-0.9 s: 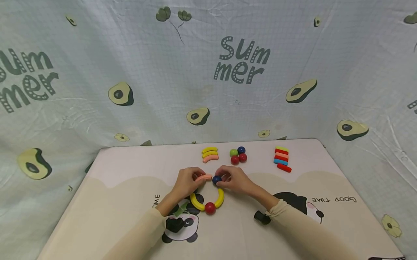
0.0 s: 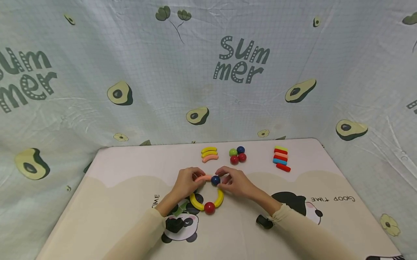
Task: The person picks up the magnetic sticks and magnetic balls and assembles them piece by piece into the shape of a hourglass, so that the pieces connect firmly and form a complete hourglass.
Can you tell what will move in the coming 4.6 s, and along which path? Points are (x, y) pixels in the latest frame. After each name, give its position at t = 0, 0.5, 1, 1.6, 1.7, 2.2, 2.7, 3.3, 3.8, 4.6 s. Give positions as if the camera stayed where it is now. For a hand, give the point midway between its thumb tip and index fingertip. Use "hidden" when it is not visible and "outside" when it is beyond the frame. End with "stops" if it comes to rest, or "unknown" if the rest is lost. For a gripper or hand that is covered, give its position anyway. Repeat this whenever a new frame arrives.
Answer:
ring of curved magnetic sticks and balls: (206, 196) (206, 197) (206, 196) (206, 196) (206, 195) (207, 194) (210, 194) (212, 193) stops
right hand: (214, 181) (216, 191) (216, 199) (215, 198) (214, 196) (214, 190) (219, 185) (221, 183) (220, 181) (221, 195)

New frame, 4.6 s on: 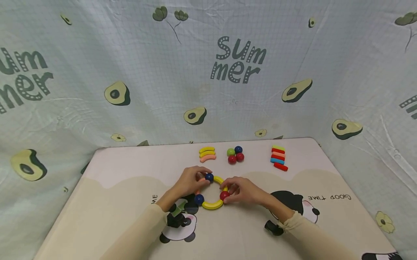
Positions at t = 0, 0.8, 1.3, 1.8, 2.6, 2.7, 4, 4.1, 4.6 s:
ring of curved magnetic sticks and balls: (212, 192) (215, 189) (217, 187) stops
short red magnetic stick: (281, 167) (281, 167) (281, 167) (281, 167) (281, 167) (280, 168) (274, 171) (272, 171) (256, 172)
right hand: (219, 195) (224, 181) (224, 177) (235, 172) (276, 167) (276, 167) (268, 172) (267, 172) (252, 172)

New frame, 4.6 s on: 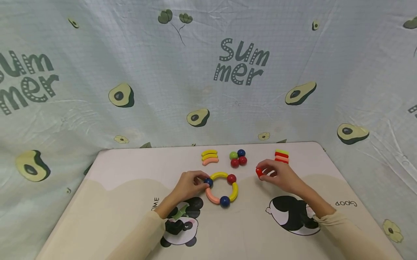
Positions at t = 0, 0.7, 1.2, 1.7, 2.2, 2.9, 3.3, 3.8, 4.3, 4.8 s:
short red magnetic stick: (260, 173) (231, 184) (225, 192) stops
right hand: (256, 174) (228, 185) (221, 192) (222, 194) (223, 195) (256, 171) (272, 168) stops

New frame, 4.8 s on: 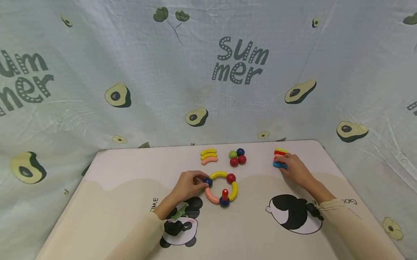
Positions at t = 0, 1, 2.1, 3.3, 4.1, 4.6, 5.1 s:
dark blue magnetic ball: (208, 183) (208, 183) (209, 183) (210, 182) (210, 182) (210, 182) (213, 190)
short red magnetic stick: (225, 194) (225, 194) (226, 195) (226, 195) (226, 195) (226, 194) (238, 195)
short light blue magnetic stick: (280, 165) (277, 169) (251, 168) (233, 174) stops
left hand: (206, 181) (207, 182) (207, 181) (208, 181) (208, 181) (208, 181) (210, 190)
right hand: (274, 166) (271, 170) (248, 166) (231, 173) stops

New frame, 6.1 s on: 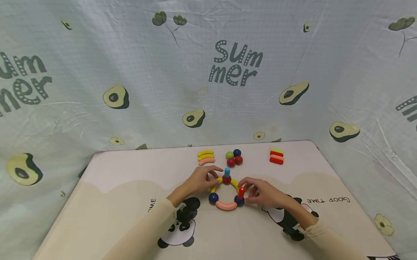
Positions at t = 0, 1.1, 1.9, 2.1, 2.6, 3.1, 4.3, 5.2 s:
dark blue magnetic ball: (214, 198) (224, 206) (227, 206) (230, 205) (232, 202) (233, 201) (234, 205) (236, 201)
short red magnetic stick: (241, 193) (237, 179) (235, 177) (233, 174) stops
short light blue magnetic stick: (227, 173) (213, 177) (211, 180) (210, 182) (210, 183) stops
left hand: (218, 178) (210, 183) (209, 186) (209, 188) (209, 189) (209, 189) (209, 192) (209, 192)
right hand: (238, 194) (236, 184) (233, 182) (231, 179) (229, 177) (228, 176) (241, 174) (271, 160)

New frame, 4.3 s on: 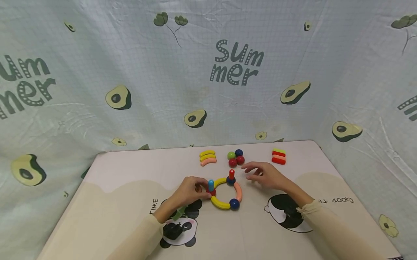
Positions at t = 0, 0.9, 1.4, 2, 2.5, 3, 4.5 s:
short red magnetic stick: (278, 161) (278, 161) (278, 161) (277, 161) (276, 162) (272, 166) (237, 189)
right hand: (242, 174) (273, 160) (275, 161) (272, 162) (271, 163) (267, 168) (235, 189)

